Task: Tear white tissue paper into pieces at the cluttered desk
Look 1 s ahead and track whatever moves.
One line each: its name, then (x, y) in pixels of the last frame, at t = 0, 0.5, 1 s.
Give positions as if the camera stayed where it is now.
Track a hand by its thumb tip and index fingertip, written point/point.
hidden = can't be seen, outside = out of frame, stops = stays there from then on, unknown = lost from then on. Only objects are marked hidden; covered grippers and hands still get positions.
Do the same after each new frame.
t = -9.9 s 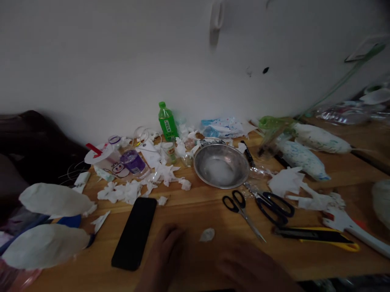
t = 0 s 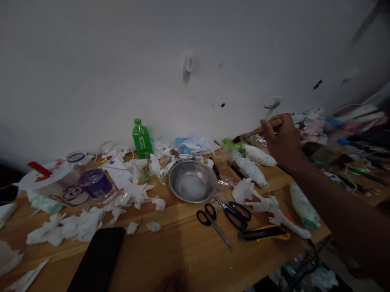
wooden-handled paintbrush: (255, 132) (238, 140) (226, 156)
right hand: (263, 122)/(269, 121) (238, 131)/(244, 134) (246, 180)/(247, 187)

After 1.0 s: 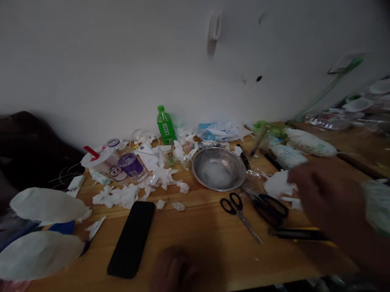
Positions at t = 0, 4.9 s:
right hand: (286, 171)/(286, 179) (221, 268)/(217, 244)

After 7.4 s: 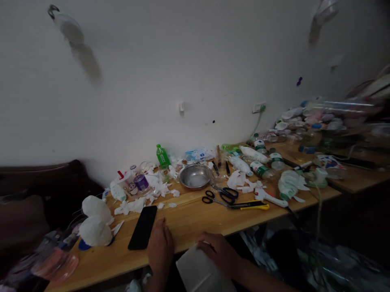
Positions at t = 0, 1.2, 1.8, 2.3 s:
white tissue sheet: (200, 272) (199, 241) (197, 244) (200, 244)
left hand: (165, 227)/(164, 219) (184, 238)/(180, 222) (179, 242)/(185, 231) (191, 239)/(191, 226)
right hand: (197, 244)/(196, 249) (196, 217)/(198, 214) (191, 229)/(189, 224) (192, 228)/(188, 223)

